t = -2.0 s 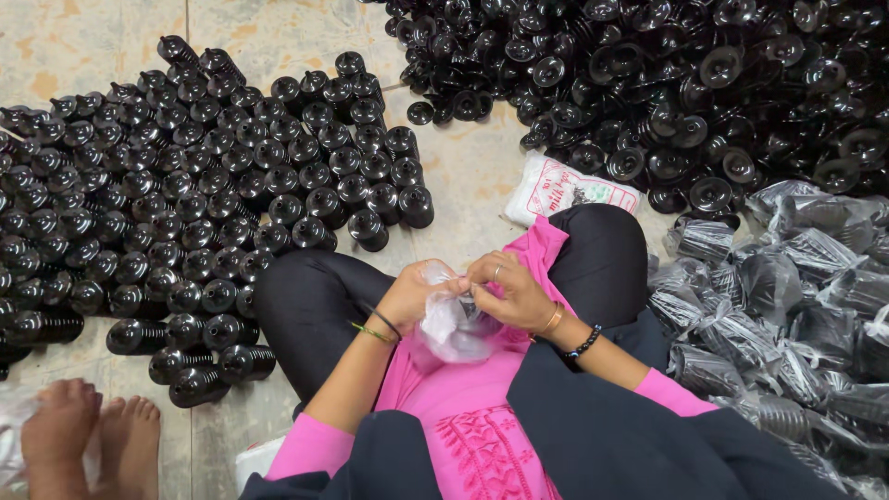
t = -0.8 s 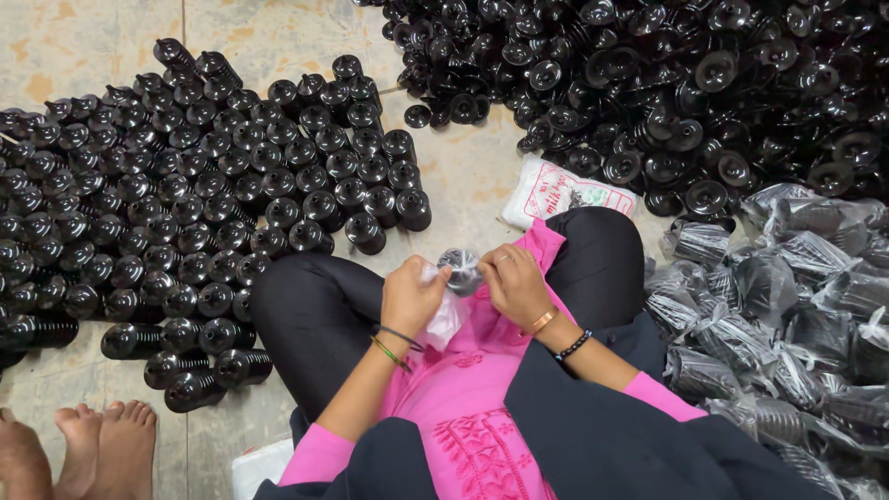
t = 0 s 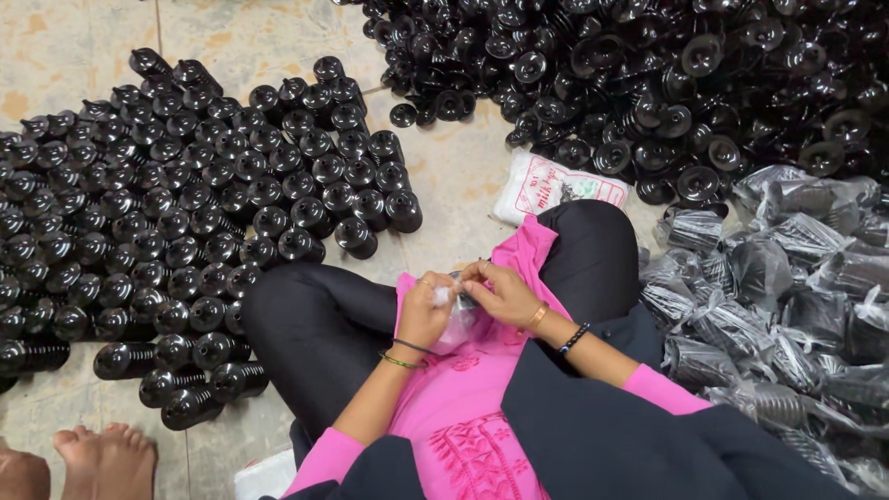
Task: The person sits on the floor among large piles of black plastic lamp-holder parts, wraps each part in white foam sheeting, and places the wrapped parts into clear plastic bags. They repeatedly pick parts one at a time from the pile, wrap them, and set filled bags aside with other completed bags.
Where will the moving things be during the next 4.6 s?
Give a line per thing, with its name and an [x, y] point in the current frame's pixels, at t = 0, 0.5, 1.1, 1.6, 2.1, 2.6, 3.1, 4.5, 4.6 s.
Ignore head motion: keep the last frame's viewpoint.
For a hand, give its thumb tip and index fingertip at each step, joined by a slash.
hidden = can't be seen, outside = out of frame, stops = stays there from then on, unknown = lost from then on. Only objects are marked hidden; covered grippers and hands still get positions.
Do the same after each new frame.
stack of black plastic parts: [465, 299] [471, 290] [475, 294] [473, 292] [514, 262] hidden hidden [642, 206] [642, 206]
stack of black plastic parts: [403, 210] [403, 210] [403, 210] [403, 210] [403, 210] [403, 210] [421, 223] [450, 239] [450, 239]
bunch of clear plastic bags: [450, 322] [451, 326] [461, 328] [462, 324] [444, 315] [449, 318] [430, 316] [438, 360] [437, 380]
left hand: [457, 288]/[452, 285] [462, 287]/[456, 287] [463, 303]/[465, 294] [464, 284]/[461, 286] [427, 263]/[435, 267] [432, 265]/[441, 271] [401, 277]/[407, 278] [440, 322]/[436, 337] [435, 348]/[434, 359]
right hand: [468, 285]/[465, 280] [473, 296]/[473, 290] [481, 297]/[484, 293] [479, 290]/[484, 288] [554, 258]/[546, 252] [661, 282]/[678, 272] [414, 241]/[420, 210] [492, 298]/[488, 302] [511, 336]/[509, 340]

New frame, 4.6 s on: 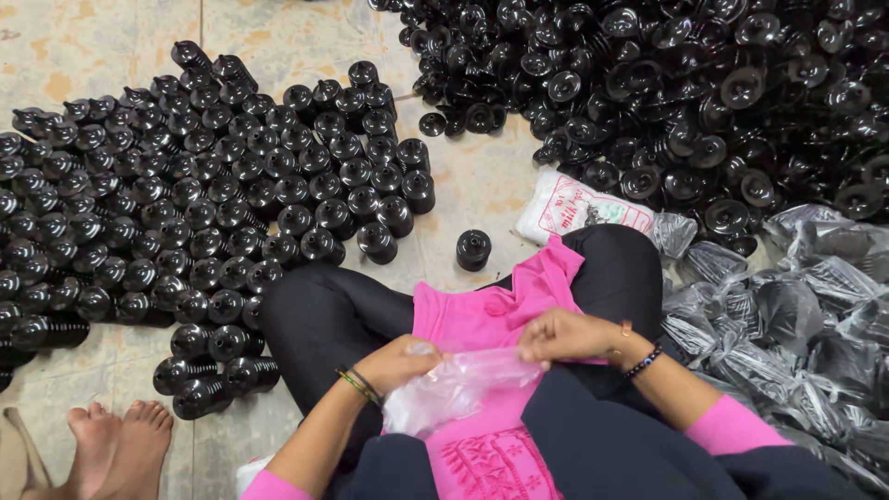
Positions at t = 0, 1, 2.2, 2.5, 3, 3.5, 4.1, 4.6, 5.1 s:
stack of black plastic parts: [472, 250] [474, 262] [491, 294] [486, 300] [477, 302] [477, 288] [478, 293] [471, 283] [479, 304]
bunch of clear plastic bags: [447, 389] [464, 289] [458, 349] [462, 339] [462, 349] [458, 332] [456, 339] [464, 332] [442, 346]
left hand: [448, 357]/[445, 368] [457, 266]/[443, 258] [485, 297]/[485, 291] [488, 296]/[474, 294] [476, 293]/[470, 299] [467, 281]/[460, 284] [478, 293]/[470, 293] [463, 283]/[452, 287] [472, 289]/[468, 290]
right hand: [526, 352]/[523, 356] [474, 268]/[476, 253] [501, 282]/[501, 276] [491, 303]/[489, 279] [482, 301]/[494, 292] [483, 298]/[481, 294] [483, 297]/[480, 286] [489, 280]/[489, 278] [483, 303]/[483, 300]

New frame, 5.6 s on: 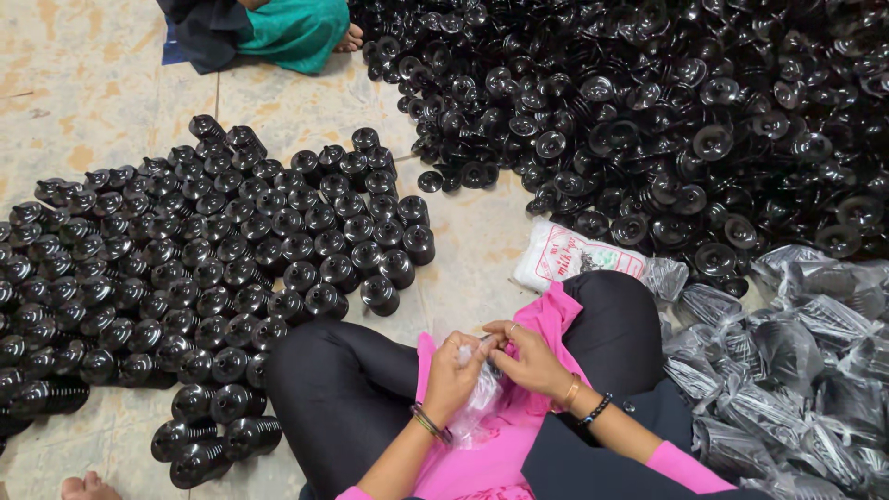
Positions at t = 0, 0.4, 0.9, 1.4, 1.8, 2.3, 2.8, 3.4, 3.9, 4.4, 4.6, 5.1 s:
stack of black plastic parts: [488, 361] [487, 371] [492, 366] [491, 364] [489, 350] [641, 361] hidden hidden hidden hidden hidden hidden
stack of black plastic parts: [418, 243] [418, 243] [418, 243] [418, 243] [418, 243] [418, 243] [418, 243] [473, 299] stops
bunch of clear plastic bags: [474, 400] [478, 402] [476, 406] [472, 402] [478, 400] [447, 385] [469, 394] [464, 378] [480, 370] [471, 379] stops
left hand: [486, 347]/[480, 348] [479, 344]/[472, 349] [480, 356]/[480, 349] [473, 344]/[478, 343] [474, 342]/[468, 340] [442, 310]/[452, 318] [456, 329]/[460, 333] [459, 321]/[466, 320] [476, 321]/[478, 319] [470, 332]/[461, 345] [466, 336]/[465, 327] [468, 333]/[471, 326]
right hand: [493, 353]/[487, 335] [490, 355]/[495, 349] [493, 354]/[495, 356] [489, 358]/[491, 345] [500, 342]/[504, 341] [696, 326]/[683, 326] [509, 287]/[509, 264] [473, 320]/[472, 292] [489, 329]/[484, 326] [489, 310]/[485, 319] [480, 339]/[475, 330] [483, 321]/[478, 323]

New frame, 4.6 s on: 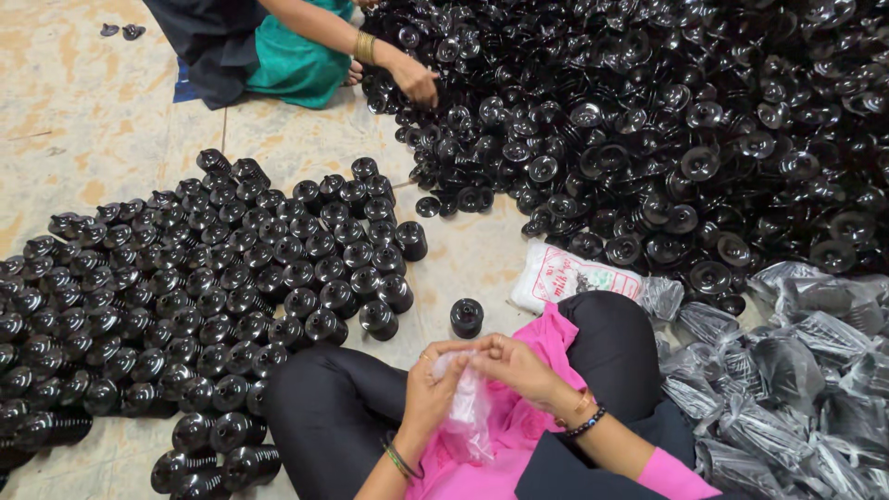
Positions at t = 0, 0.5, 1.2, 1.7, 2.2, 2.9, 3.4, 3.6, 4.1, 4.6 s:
stack of black plastic parts: [467, 318] [467, 318] [467, 318] [467, 318] [467, 318] [461, 315] [476, 319] [471, 335] [488, 362] [482, 372]
bunch of clear plastic bags: [468, 406] [474, 402] [476, 410] [459, 444] [456, 375] [456, 361] [422, 371] [431, 370] [464, 397] [463, 403]
left hand: [465, 360]/[464, 351] [468, 357]/[471, 350] [462, 355]/[457, 375] [456, 400]/[452, 423] [446, 318]/[449, 318] [434, 300]/[433, 301] [448, 333]/[444, 331] [449, 320]/[443, 333] [482, 352]/[466, 354] [476, 364]/[465, 368]
right hand: [481, 363]/[475, 354] [483, 345]/[478, 347] [480, 356]/[486, 367] [505, 381]/[508, 393] [481, 294]/[485, 295] [469, 317]/[465, 316] [524, 323]/[522, 319] [519, 320]/[522, 314] [492, 335]/[488, 331] [480, 374]/[494, 365]

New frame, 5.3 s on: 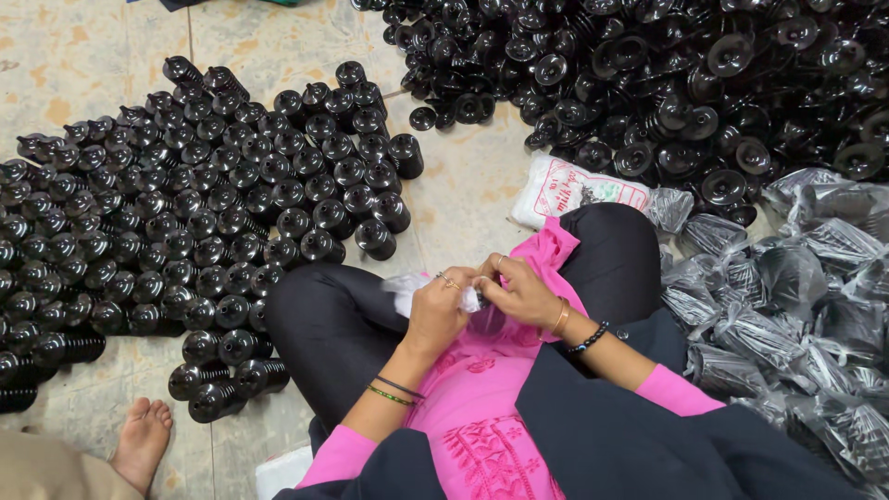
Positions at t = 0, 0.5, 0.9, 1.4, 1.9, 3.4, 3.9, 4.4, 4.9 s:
stack of black plastic parts: [483, 308] [468, 270] [470, 274] [486, 303] [490, 298] [500, 305] [629, 279] hidden hidden
stack of black plastic parts: [390, 211] [390, 211] [390, 211] [390, 211] [390, 211] [390, 211] [390, 211] [390, 211] [416, 228]
bunch of clear plastic bags: [424, 292] [468, 326] [451, 321] [462, 335] [476, 329] [476, 330] [464, 330] [479, 333] [481, 339]
left hand: [468, 294]/[471, 281] [466, 274]/[461, 276] [455, 275]/[446, 286] [486, 295]/[477, 293] [484, 294]/[478, 295] [489, 287]/[482, 290] [439, 275]/[453, 280] [472, 282]/[481, 282] [472, 287]/[479, 291]
right hand: [480, 283]/[485, 282] [480, 286]/[481, 271] [494, 271]/[501, 272] [490, 283]/[490, 280] [492, 294]/[490, 290] [504, 287]/[508, 286] [701, 245]/[676, 235] [479, 247]/[476, 224] [438, 247]/[434, 230]

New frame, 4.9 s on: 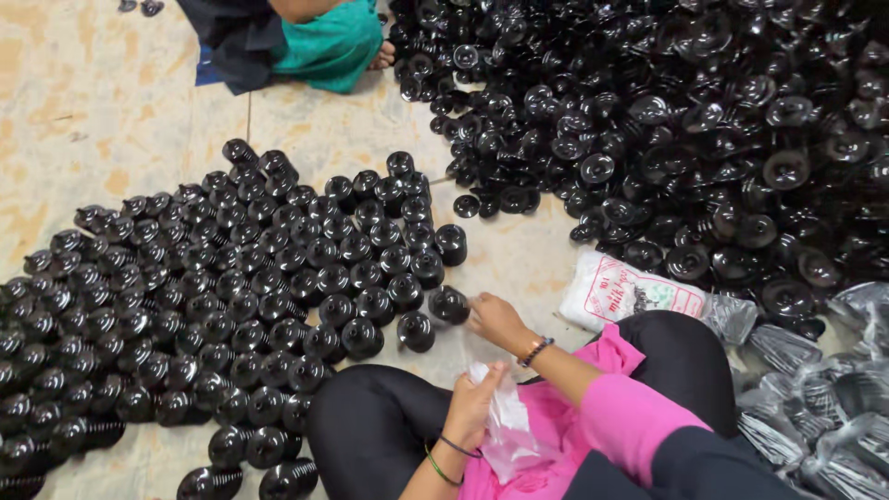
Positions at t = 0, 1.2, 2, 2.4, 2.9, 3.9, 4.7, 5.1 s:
stack of black plastic parts: [447, 304] [510, 315] [510, 315] [510, 315] [510, 315] [510, 315] [500, 318] [503, 321]
bunch of clear plastic bags: [508, 424] [510, 391] [499, 369] [499, 384] [502, 392] [486, 431] [491, 355] [486, 351]
left hand: [500, 365]/[506, 370] [489, 336]/[497, 331] [476, 333]/[476, 346] [495, 348]/[493, 344] [497, 345]/[487, 344] [467, 370]/[466, 393] [484, 303]/[481, 306] [484, 319]/[473, 314]
right hand: [464, 319]/[461, 301] [520, 310]/[520, 293] [516, 337]/[508, 331] [514, 345]/[511, 338] [513, 341]/[506, 336] [525, 337]/[527, 348] [506, 302]/[514, 300] [502, 326]/[512, 317]

